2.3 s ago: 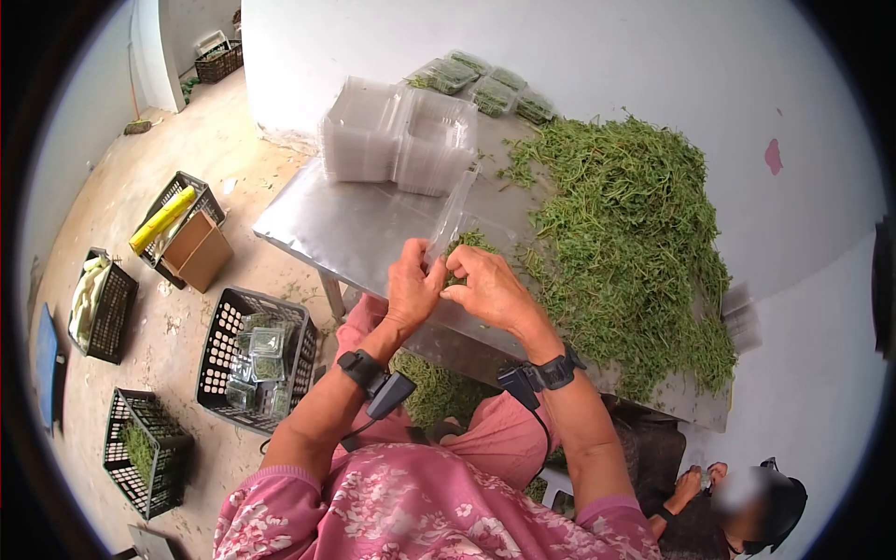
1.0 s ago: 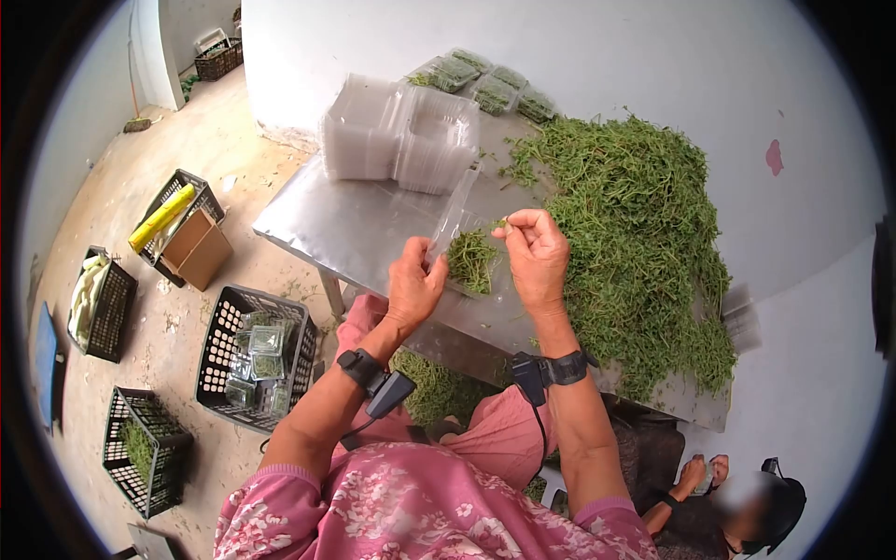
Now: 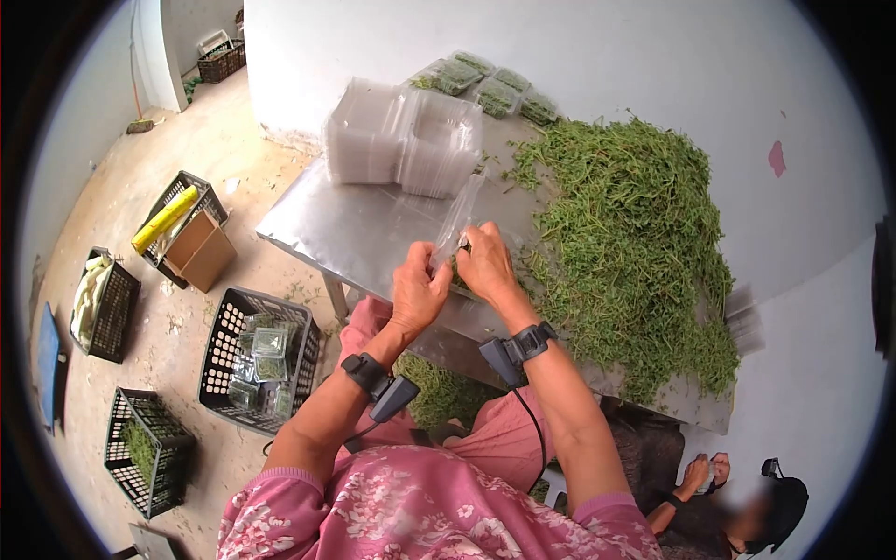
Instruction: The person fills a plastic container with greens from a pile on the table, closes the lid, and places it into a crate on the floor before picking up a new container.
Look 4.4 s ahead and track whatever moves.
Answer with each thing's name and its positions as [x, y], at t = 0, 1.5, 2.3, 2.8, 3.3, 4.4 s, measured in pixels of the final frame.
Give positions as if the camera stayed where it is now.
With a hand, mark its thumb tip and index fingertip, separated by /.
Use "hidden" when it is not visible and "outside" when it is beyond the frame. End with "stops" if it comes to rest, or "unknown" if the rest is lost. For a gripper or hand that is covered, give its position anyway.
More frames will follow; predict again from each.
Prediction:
clear plastic clamshell container: [458, 235] [467, 248] [466, 236] [473, 249] [474, 249] [467, 242]
thin green stem: hidden [498, 215] [456, 257] hidden hidden hidden
small sprig of greens: hidden hidden hidden hidden [525, 264] [469, 257]
right hand: [462, 253]/[465, 240] [490, 235]/[487, 236] [460, 267]/[460, 265] [540, 257]/[558, 269] [532, 260]/[537, 259] [483, 262]/[481, 255]

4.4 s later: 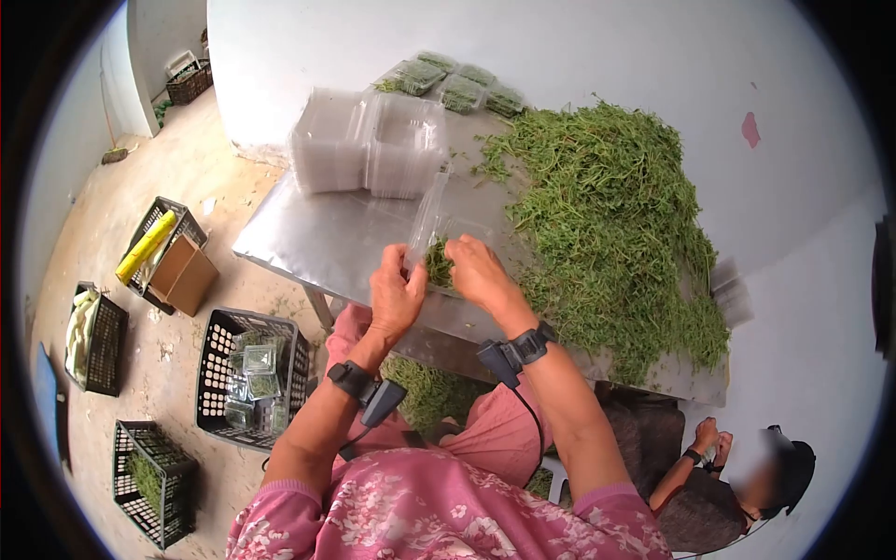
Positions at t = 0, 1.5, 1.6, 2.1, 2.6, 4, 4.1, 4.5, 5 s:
small sprig of greens: hidden [526, 238] [498, 231] [469, 252] [449, 261] hidden hidden hidden hidden
small sprig of greens: hidden hidden hidden hidden hidden [506, 238] [470, 247] [457, 256] hidden
right hand: [457, 259]/[454, 252] [528, 241]/[527, 230] [504, 236]/[503, 225] [480, 259]/[478, 249] [468, 271]/[456, 260] [507, 227]/[509, 230] [474, 243]/[479, 243] [465, 263]/[472, 260] [483, 252]/[479, 243]

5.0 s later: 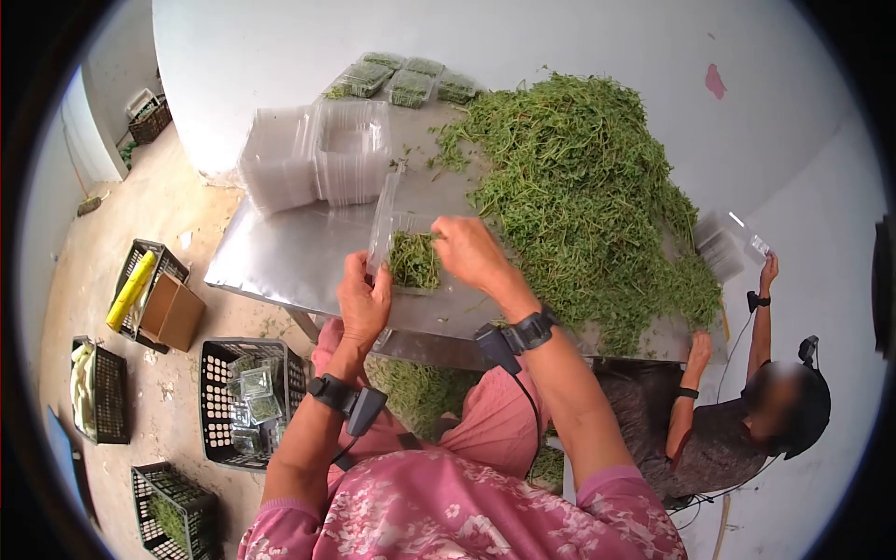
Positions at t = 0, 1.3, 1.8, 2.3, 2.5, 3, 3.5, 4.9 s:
small sprig of greens: hidden [534, 250] [543, 232] hidden hidden hidden hidden hidden
small bunch of greens: hidden hidden hidden hidden hidden [530, 239] [525, 204] [422, 244]
right hand: [444, 244]/[438, 236] [530, 255]/[534, 248] [529, 239]/[533, 232] [516, 264]/[526, 256] [499, 274]/[509, 247] [526, 246]/[526, 232] [521, 215]/[520, 196] [444, 237]/[432, 231]

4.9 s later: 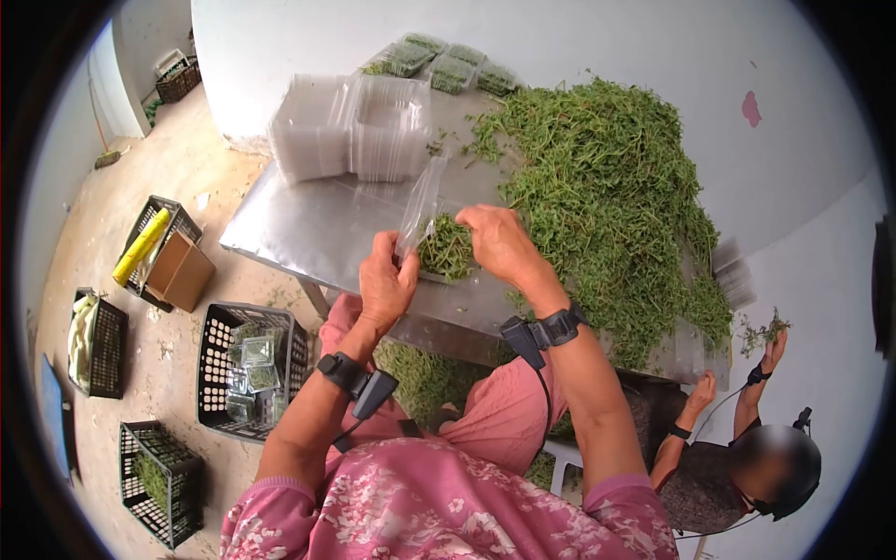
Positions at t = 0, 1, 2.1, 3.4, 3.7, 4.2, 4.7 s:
small bunch of greens: [452, 231] [442, 247] hidden hidden hidden hidden hidden
small bunch of greens: hidden hidden hidden [560, 227] [556, 208] [463, 202] [453, 223]
right hand: [476, 227]/[464, 219] [461, 258]/[452, 262] [478, 235]/[480, 236] [556, 229]/[559, 221] [547, 211]/[550, 202] [468, 206]/[470, 202] [457, 220]/[467, 218]

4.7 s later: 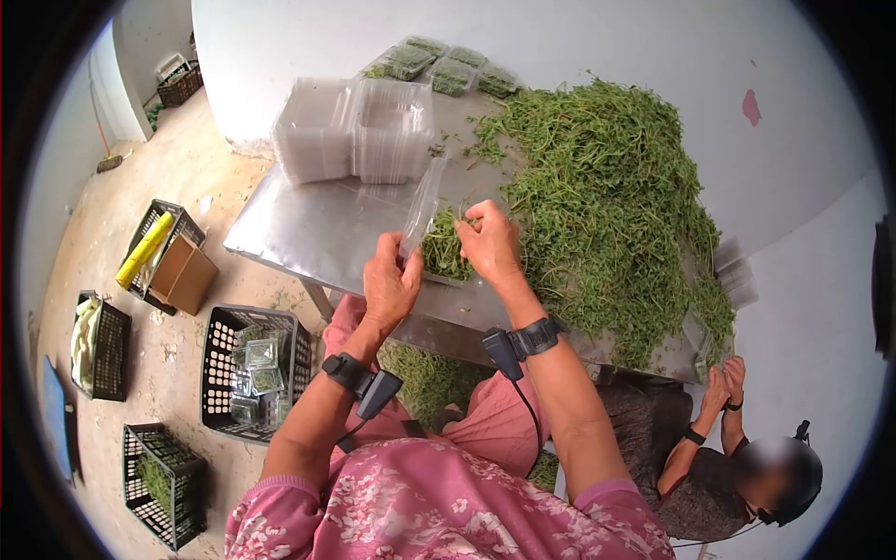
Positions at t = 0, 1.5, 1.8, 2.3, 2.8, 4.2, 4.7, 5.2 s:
small bunch of greens: [455, 224] [438, 247] hidden hidden hidden hidden hidden hidden
small bunch of greens: hidden hidden hidden hidden hidden hidden [514, 252] [551, 243]
right hand: [459, 222]/[469, 219] [448, 246]/[447, 242] [441, 243]/[437, 244] [427, 237]/[431, 237] [466, 229]/[463, 230] [548, 257]/[557, 255] [514, 258]/[532, 257] [548, 246]/[561, 248]

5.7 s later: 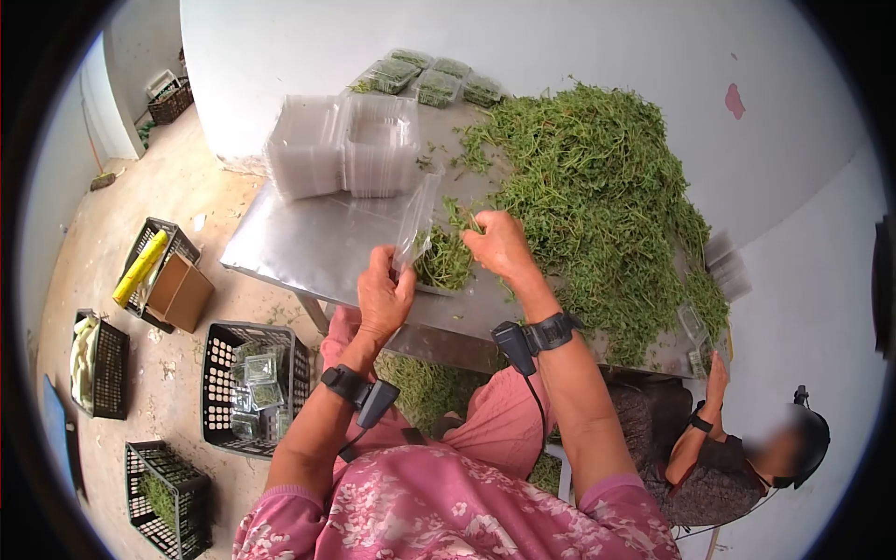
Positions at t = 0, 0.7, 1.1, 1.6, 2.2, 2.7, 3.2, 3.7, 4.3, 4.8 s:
small bunch of greens: [459, 221] [444, 247] hidden hidden hidden hidden hidden hidden hidden hidden
right hand: [464, 236]/[482, 242] [453, 255]/[456, 254] [477, 223]/[473, 219] [483, 247]/[480, 239] [470, 243]/[467, 250] [464, 255]/[457, 248] [447, 236]/[436, 235] [459, 235]/[448, 224] [438, 263]/[429, 260] [432, 262]/[421, 254]

